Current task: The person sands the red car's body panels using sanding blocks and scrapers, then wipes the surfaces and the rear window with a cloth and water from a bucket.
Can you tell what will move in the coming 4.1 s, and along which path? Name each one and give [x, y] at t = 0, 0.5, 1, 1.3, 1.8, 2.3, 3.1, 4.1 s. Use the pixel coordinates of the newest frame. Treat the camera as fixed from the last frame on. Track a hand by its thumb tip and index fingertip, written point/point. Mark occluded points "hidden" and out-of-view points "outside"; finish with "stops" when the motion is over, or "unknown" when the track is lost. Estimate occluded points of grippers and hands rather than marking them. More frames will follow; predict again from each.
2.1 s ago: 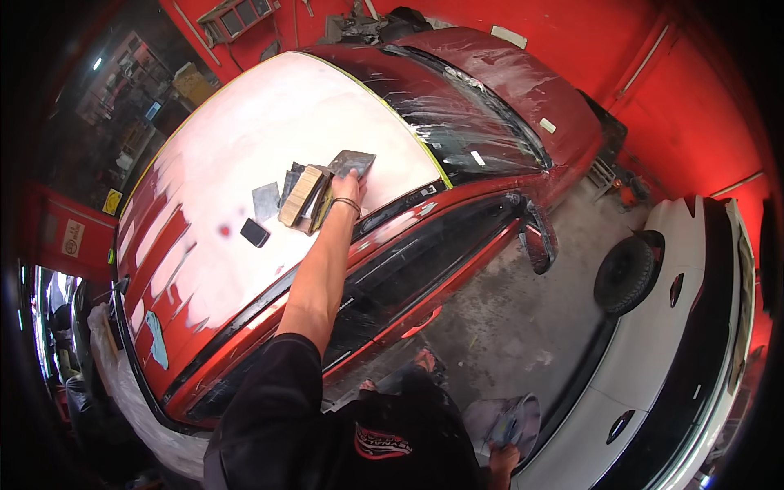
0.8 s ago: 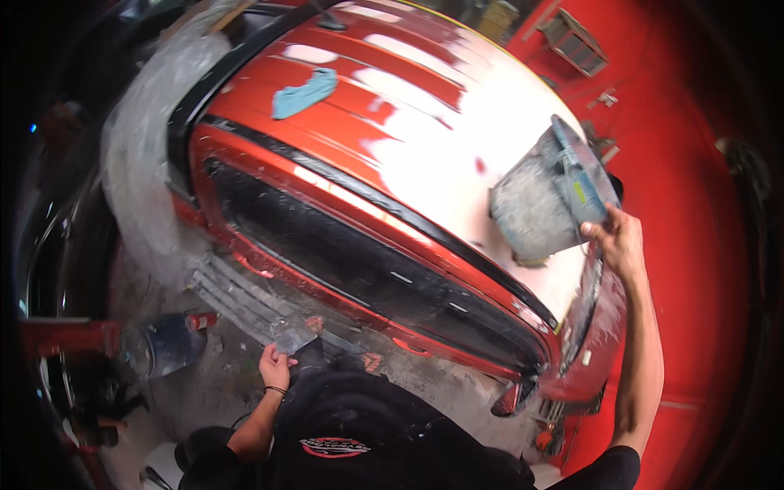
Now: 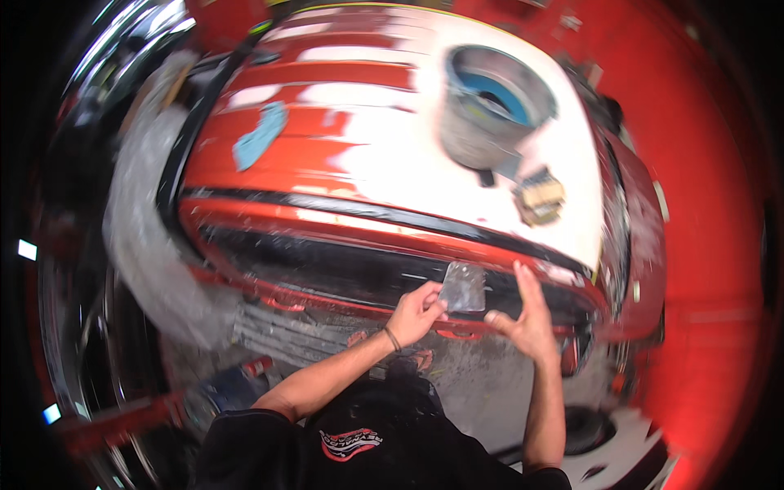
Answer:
wide dark metal scraper blade: [464, 287] [572, 377] [639, 268] [634, 186] [601, 153] [606, 157] [590, 168] [603, 161]
left hand: [443, 303]/[448, 294] [568, 317]/[575, 300] [562, 247]/[567, 223] [565, 250]/[570, 225] unknown
right hand: [494, 314]/[521, 264] [563, 397]/[555, 398] [639, 290]/[638, 290] [636, 203]/[634, 204] [604, 166]/[603, 168] [613, 172]/[611, 170] [582, 183]/[583, 183] [604, 175]/[603, 176]

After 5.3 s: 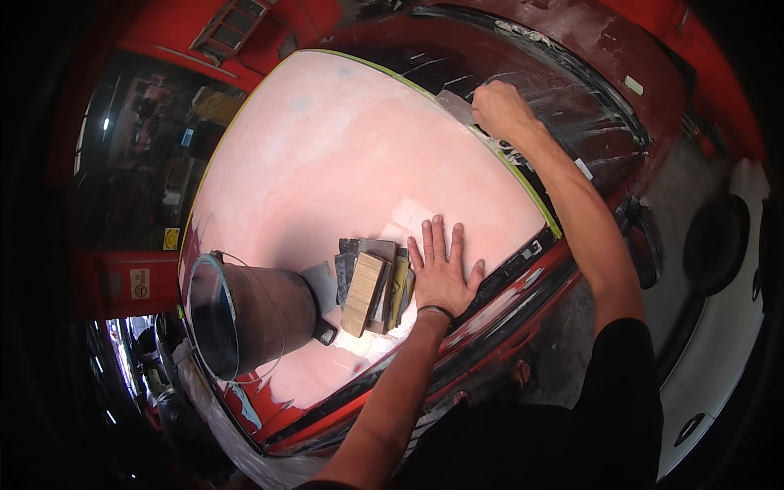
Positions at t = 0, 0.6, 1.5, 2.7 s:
paint-stained blue-grey bucket: [250, 316] [250, 316] [250, 316] [238, 306]
wide dark metal scraper blade: [456, 107] [492, 115] hidden hidden
left hand: [481, 263]/[454, 224] [483, 262]/[459, 224] [495, 257]/[470, 217] [477, 260]/[456, 225]
right hand: [485, 112]/[484, 110] [520, 133]/[530, 139] [304, 237]/[294, 228] [230, 352]/[285, 354]

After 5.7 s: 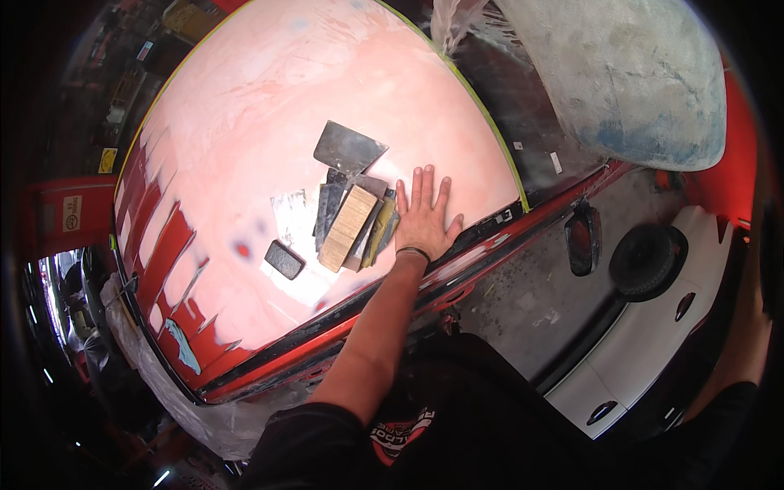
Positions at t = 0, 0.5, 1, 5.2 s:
paint-stained blue-grey bucket: hidden hidden [634, 278] [404, 461]

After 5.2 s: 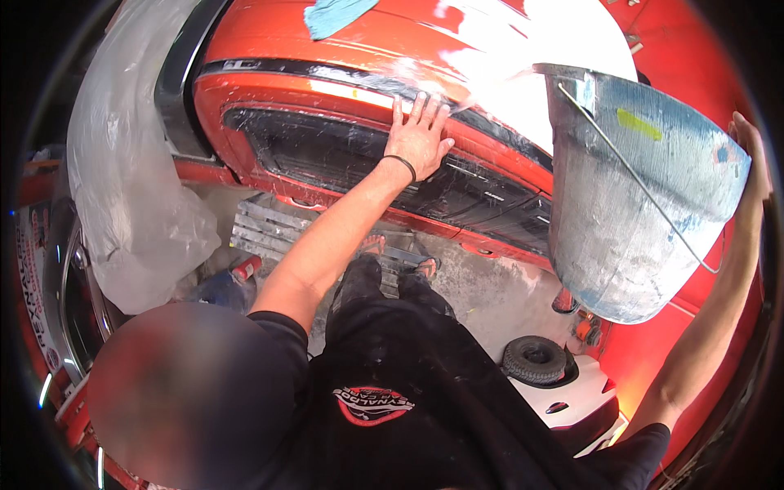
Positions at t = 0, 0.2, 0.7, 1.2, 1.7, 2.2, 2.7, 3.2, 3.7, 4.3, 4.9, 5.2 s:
paint-stained blue-grey bucket: [637, 194] [641, 212] [623, 289] [586, 354] [581, 345] [649, 301] [667, 241] [663, 234] [664, 249] [664, 271] [655, 237] [646, 205]
left hand: [448, 139]/[444, 107] [476, 142]/[476, 115] [470, 38]/[471, 17] [467, 36]/[468, 13] [463, 35]/[466, 13] stops

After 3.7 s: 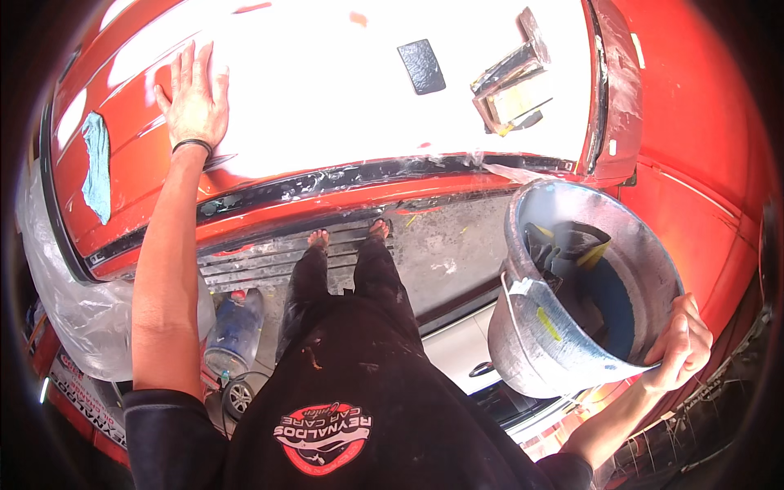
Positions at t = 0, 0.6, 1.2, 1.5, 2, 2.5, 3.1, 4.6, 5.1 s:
paint-stained blue-grey bucket: [583, 289] [606, 275] [570, 266] [518, 277] [391, 313] [462, 318] [590, 278] [628, 259] [658, 183]
right hand: [678, 321]/[660, 352] [695, 289]/[683, 318] [672, 282]/[663, 315] [643, 307]/[633, 349] [506, 470]/[543, 456] [602, 392]/[588, 417] [681, 271]/[671, 304] [685, 231]/[680, 253] [715, 144]/[710, 162]

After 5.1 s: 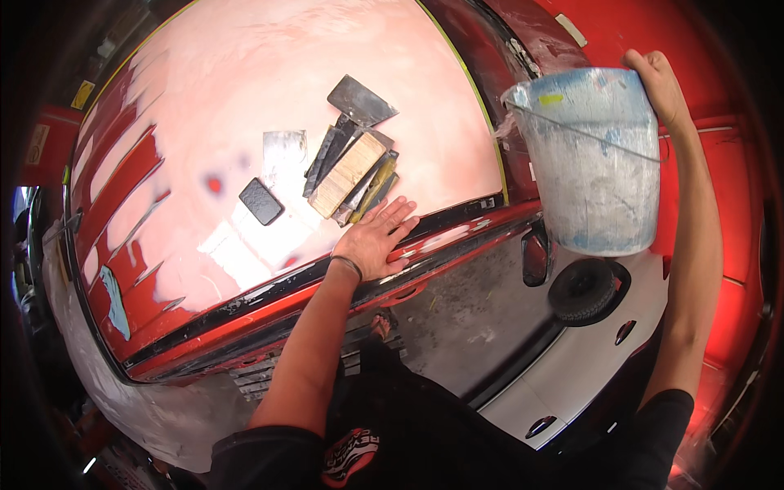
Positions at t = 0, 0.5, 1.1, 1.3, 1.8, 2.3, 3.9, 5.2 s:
paint-stained blue-grey bucket: [590, 159] [571, 46] [544, 17] [561, 61] [590, 178] [611, 161] [480, 358] [281, 401]
right hand: [623, 50]/[637, 80] outside outside outside [614, 65]/[628, 95] [649, 56]/[654, 80] [482, 375]/[484, 391] [190, 358]/[182, 350]

